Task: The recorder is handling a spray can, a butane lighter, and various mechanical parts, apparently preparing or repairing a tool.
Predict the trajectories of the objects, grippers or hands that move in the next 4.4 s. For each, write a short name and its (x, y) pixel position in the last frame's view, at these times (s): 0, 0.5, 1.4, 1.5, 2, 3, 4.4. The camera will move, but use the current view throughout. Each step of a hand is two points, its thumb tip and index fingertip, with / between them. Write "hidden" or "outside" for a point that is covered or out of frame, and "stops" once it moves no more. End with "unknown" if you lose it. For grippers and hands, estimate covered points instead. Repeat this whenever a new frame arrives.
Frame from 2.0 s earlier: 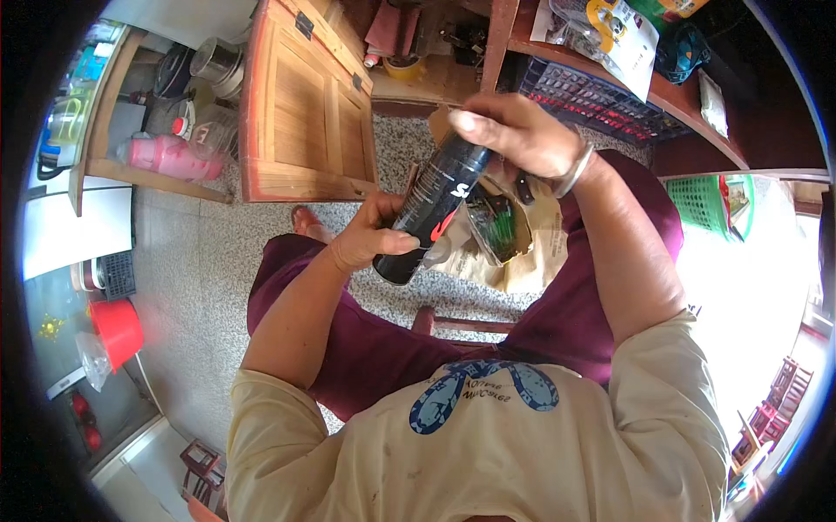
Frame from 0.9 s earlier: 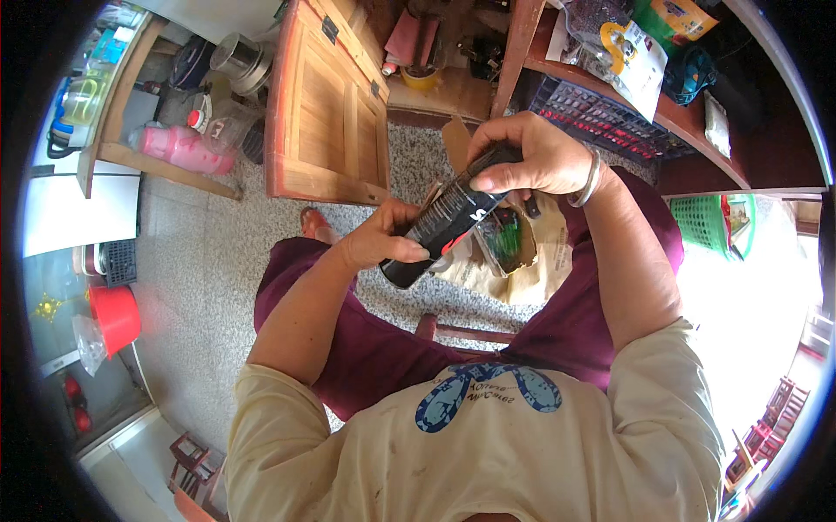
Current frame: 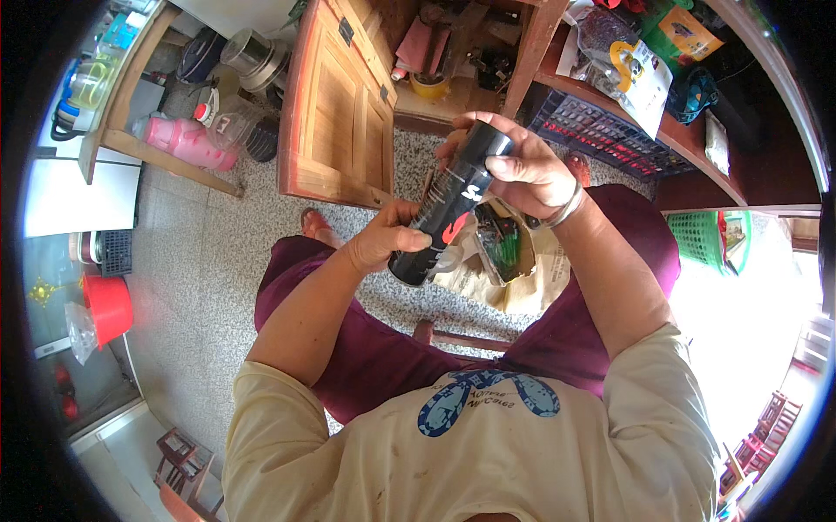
black butane gas can with red flame logo: (451, 204) (451, 191) (459, 198) (459, 198) (458, 189) (494, 160) (469, 163)
thin metal rod: (426, 187) (424, 180) hidden hidden hidden (414, 169) (408, 167)
white tissue: hidden hidden hidden hidden hidden (452, 229) (430, 225)
left hand: (425, 243)/(442, 230) (434, 232)/(445, 221) (450, 241)/(455, 231) (450, 240)/(456, 230) (446, 231)/(455, 217) (407, 169)/(437, 206) (428, 179)/(427, 203)
right hand: (499, 161)/(462, 121) (501, 132)/(471, 119) (495, 132)/(474, 128) (489, 134)/(472, 129) (477, 133)/(478, 116) (504, 115)/(475, 126) (469, 157)/(470, 121)

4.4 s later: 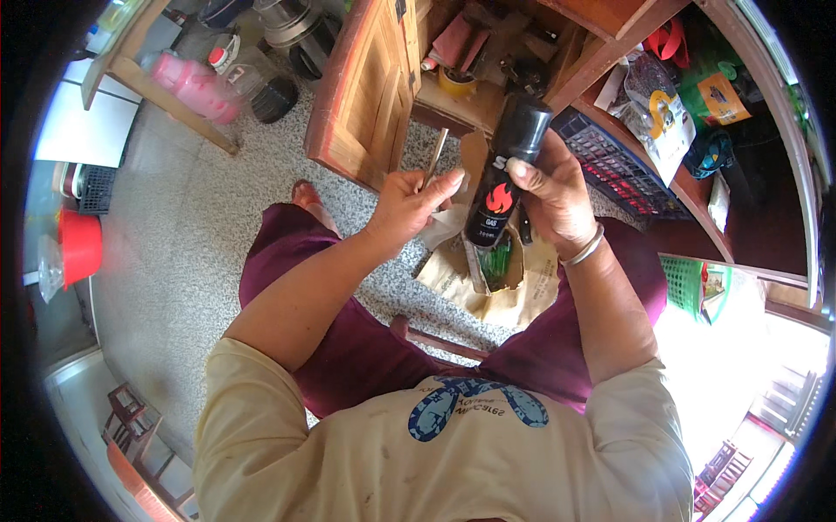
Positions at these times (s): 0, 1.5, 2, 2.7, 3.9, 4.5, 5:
black butane gas can with red flame logo: (506, 172) (506, 173) (491, 173) (450, 165) (439, 164) (454, 165) (453, 166)
green torch lighter with black head: (499, 258) (499, 258) (499, 258) (499, 258) (542, 182) (577, 132) (550, 139)
thin metal rod: (434, 161) (439, 161) (464, 173) (428, 143) (417, 143) (434, 145) (433, 147)
left hand: (452, 178)/(445, 202) (462, 190)/(455, 200) (479, 244)/(466, 221) (462, 193)/(461, 184) (449, 187)/(450, 181) (459, 186)/(456, 183) (460, 191)/(456, 187)
right hand: (509, 167)/(513, 131) (531, 144)/(522, 134) (523, 142)/(507, 137) (514, 250)/(519, 250) (547, 188)/(536, 180) (602, 126)/(568, 122) (574, 147)/(549, 119)

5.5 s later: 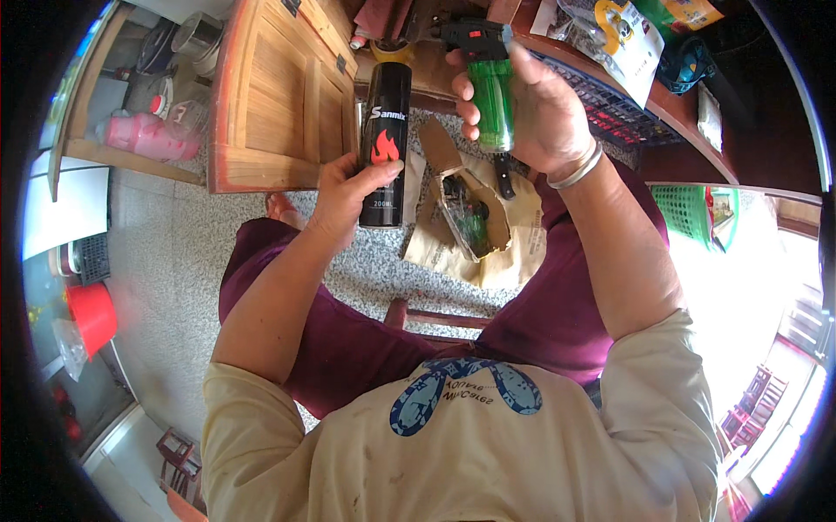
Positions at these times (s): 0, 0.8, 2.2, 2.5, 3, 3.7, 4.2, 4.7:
green torch lighter with black head: (490, 86) (508, 73) (519, 91) (529, 93) (487, 87) (480, 78) (455, 100) (484, 109)
left hand: (393, 167)/(393, 165) (395, 171)/(395, 167) (404, 176)/(400, 170) stops
right hand: (518, 54)/(456, 61) (559, 36)/(480, 45) (545, 47)/(493, 79) (541, 53)/(516, 99) (527, 47)/(451, 62) (522, 53)/(449, 66) (497, 92)/(440, 95) (532, 67)/(472, 115)

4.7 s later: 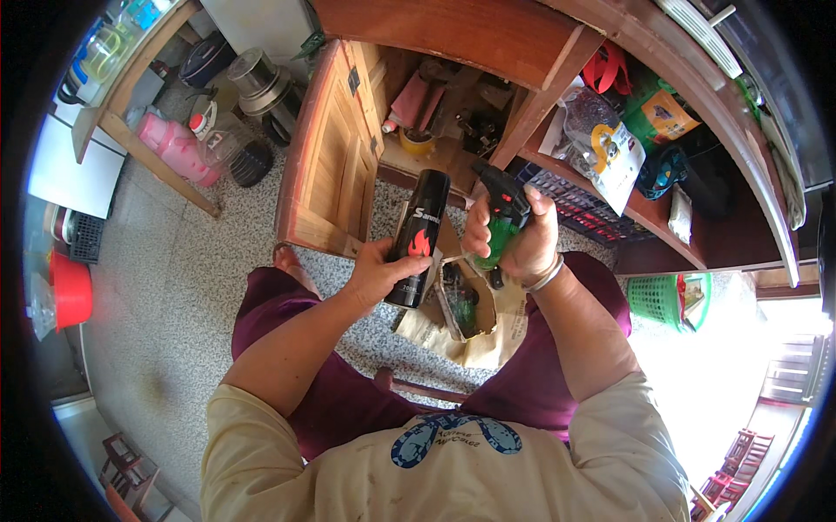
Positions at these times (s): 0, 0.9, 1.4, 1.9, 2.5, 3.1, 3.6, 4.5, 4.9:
green torch lighter with black head: (502, 219) (511, 213) (516, 216) (527, 217) (499, 207) (517, 210) (523, 194) (550, 169) (530, 173)
right hand: (539, 190)/(490, 221) (549, 179)/(504, 209) (566, 167)/(510, 209) (574, 167)/(525, 207) (547, 166)/(488, 177) (542, 188)/(502, 201) (568, 206)/(539, 142) (588, 175)/(566, 126) (551, 174)/(541, 136)

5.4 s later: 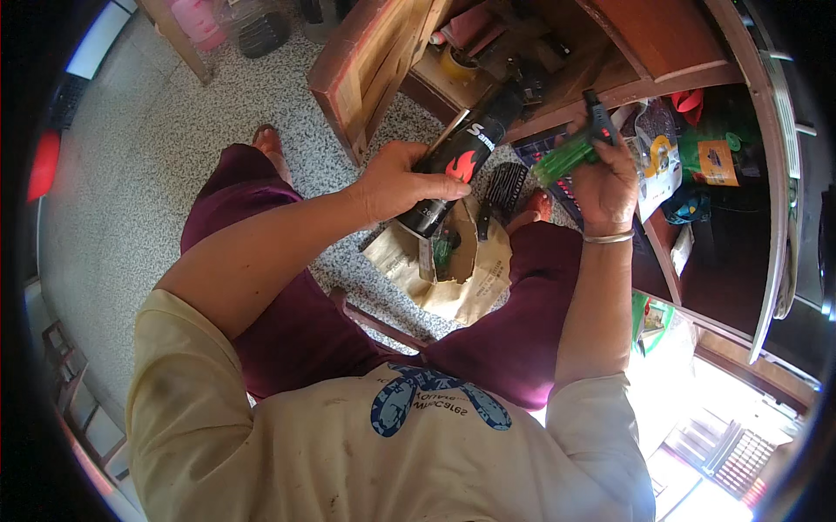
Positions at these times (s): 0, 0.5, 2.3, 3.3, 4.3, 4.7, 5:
bunch of keys with black-headed key and metal clip: hidden hidden hidden hidden hidden (459, 215) (493, 191)
thin metal rod: (445, 134) (453, 147) (464, 208) (468, 251) (435, 164) (432, 154) (433, 138)
white tissue: hidden hidden (430, 179) (405, 214) (430, 195) (411, 196) (417, 197)
left hand: (462, 193)/(456, 182) (463, 219)/(450, 191) (454, 229)/(450, 236) (436, 268)/(426, 270) (413, 186)/(414, 191) (413, 178)/(410, 180) (417, 170)/(414, 177)
right hand: (601, 147)/(588, 109) (494, 150)/(483, 133) (474, 22)/(481, 11) (473, 83)/(471, 86) (437, 223)/(445, 222) (468, 231)/(467, 230) (516, 205)/(512, 212)

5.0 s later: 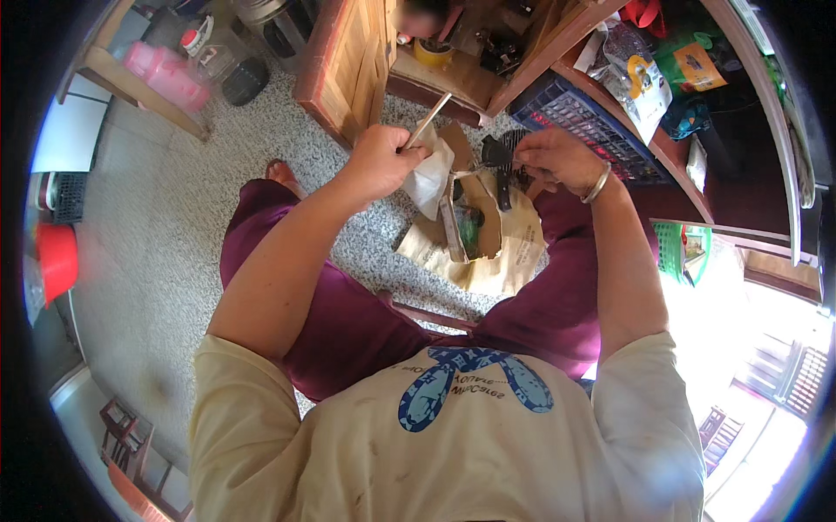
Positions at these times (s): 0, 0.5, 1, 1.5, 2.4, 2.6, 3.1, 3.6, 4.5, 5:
bunch of keys with black-headed key and metal clip: (496, 154) (456, 151) (430, 112) (444, 117) (451, 120) (460, 126) (469, 137) (449, 159) (434, 137) (432, 138)
thin metal rod: (427, 121) (434, 105) (392, 84) (403, 86) (414, 89) (421, 94) (418, 93) (426, 98) (387, 73) (386, 76)
white tissue: (428, 177) (450, 187) (439, 139) (444, 142) (443, 147) (447, 151) (446, 139) (452, 115) (444, 102) (443, 105)
left hand: (421, 153)/(421, 161) (449, 143)/(444, 154) (414, 96)/(419, 112) (418, 106)/(424, 118) (434, 120)/(439, 128) (442, 127)/(445, 130) (431, 116)/(434, 133) (446, 127)/(447, 139) (408, 90)/(421, 101) (405, 90)/(419, 101)
right hand: (521, 160)/(521, 169) (479, 108)/(474, 120) (450, 158)/(435, 136) (475, 149)/(458, 143) (459, 150)/(450, 138) (457, 148)/(450, 138) (473, 129)/(458, 139) (454, 154)/(449, 167) (462, 185)/(444, 177) (454, 197)/(444, 178)

